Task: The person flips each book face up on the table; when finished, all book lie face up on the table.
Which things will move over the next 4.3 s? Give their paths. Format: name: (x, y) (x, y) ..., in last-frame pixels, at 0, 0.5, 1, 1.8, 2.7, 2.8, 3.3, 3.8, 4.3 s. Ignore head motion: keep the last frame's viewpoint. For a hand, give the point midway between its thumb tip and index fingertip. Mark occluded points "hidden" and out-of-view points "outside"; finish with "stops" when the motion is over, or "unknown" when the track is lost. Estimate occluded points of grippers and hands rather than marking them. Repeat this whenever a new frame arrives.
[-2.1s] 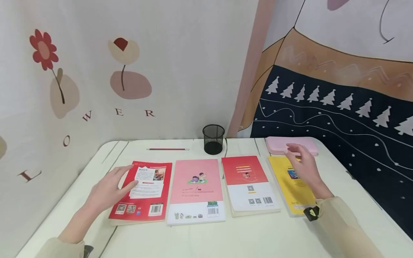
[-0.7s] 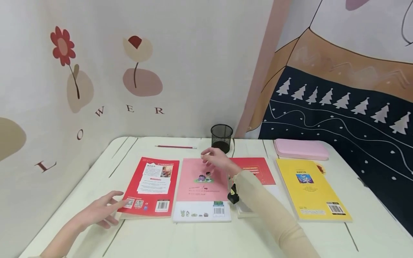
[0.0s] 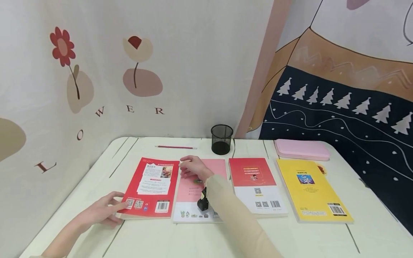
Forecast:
red storybook with illustrated front cover: (152, 186) (152, 186) (152, 186) (152, 187) (154, 187) (154, 185) (154, 181) (162, 173) (168, 172)
left hand: (119, 202) (119, 204) (120, 204) (120, 207) (119, 206) (120, 206) (122, 197) (123, 188) (129, 186)
right hand: (174, 163) (170, 164) (169, 164) (171, 164) (175, 162) (175, 161) (179, 156) (188, 152) (194, 149)

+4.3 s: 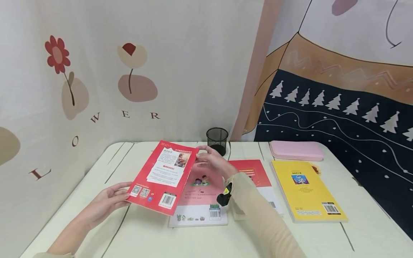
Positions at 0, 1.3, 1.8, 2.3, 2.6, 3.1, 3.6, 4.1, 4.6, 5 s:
red storybook with illustrated front cover: (164, 176) (175, 174) (177, 170) (178, 167) (179, 167) (179, 168) (177, 170) (172, 165) (170, 165) (170, 172)
left hand: (125, 190) (138, 192) (144, 195) (145, 193) (144, 190) (145, 193) (139, 187) (137, 184) (136, 186) (129, 177)
right hand: (190, 152) (196, 143) (200, 141) (203, 139) (204, 139) (204, 143) (201, 147) (197, 152) (197, 157) (196, 159)

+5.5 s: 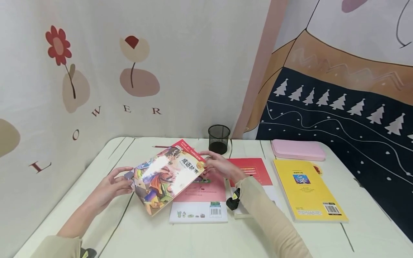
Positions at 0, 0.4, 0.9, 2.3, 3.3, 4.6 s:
red storybook with illustrated front cover: (168, 175) (165, 177) (158, 178) (140, 185) stops
left hand: (125, 176) (121, 184) (116, 191) (102, 204) (130, 187) (167, 210)
right hand: (195, 160) (192, 158) (185, 154) (161, 162) (179, 159) (207, 160)

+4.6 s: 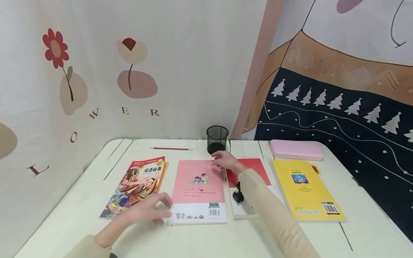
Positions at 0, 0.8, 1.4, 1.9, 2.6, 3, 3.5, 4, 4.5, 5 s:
pink book with white band: (198, 190) (198, 190) (198, 190) (198, 188) (199, 186) (199, 185) (200, 184) (200, 180) (204, 176) (206, 175)
left hand: (166, 211) (170, 209) (170, 211) (170, 211) (168, 206) (168, 212) (168, 207) (166, 196) (166, 192) (169, 196)
right hand: (206, 160) (211, 160) (214, 156) (214, 153) (214, 155) (216, 153) (219, 154) (222, 152) (226, 145) (224, 139)

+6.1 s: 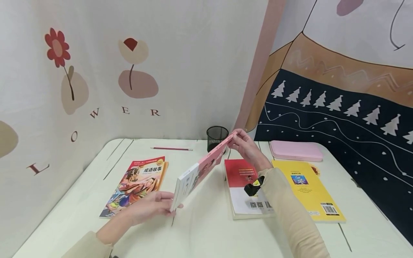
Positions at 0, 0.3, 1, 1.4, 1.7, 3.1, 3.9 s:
pink book with white band: (203, 170) (202, 168) (195, 169) (195, 170) (194, 170) (190, 181) (192, 187)
left hand: (172, 202) (168, 197) (163, 188) (161, 185) (160, 185) (157, 205) (169, 215)
right hand: (226, 135) (227, 133) (221, 136) (219, 143) (218, 149) (207, 156) (201, 158)

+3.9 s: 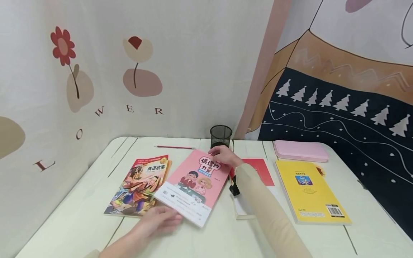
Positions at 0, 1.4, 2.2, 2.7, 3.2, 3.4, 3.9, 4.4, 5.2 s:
left hand: (171, 213) (171, 194) (168, 190) (167, 192) (167, 192) (168, 191) (185, 191) (205, 200) (220, 201)
right hand: (204, 157) (216, 159) (214, 163) (211, 160) (209, 160) (212, 159) (227, 160) (242, 164) (259, 161)

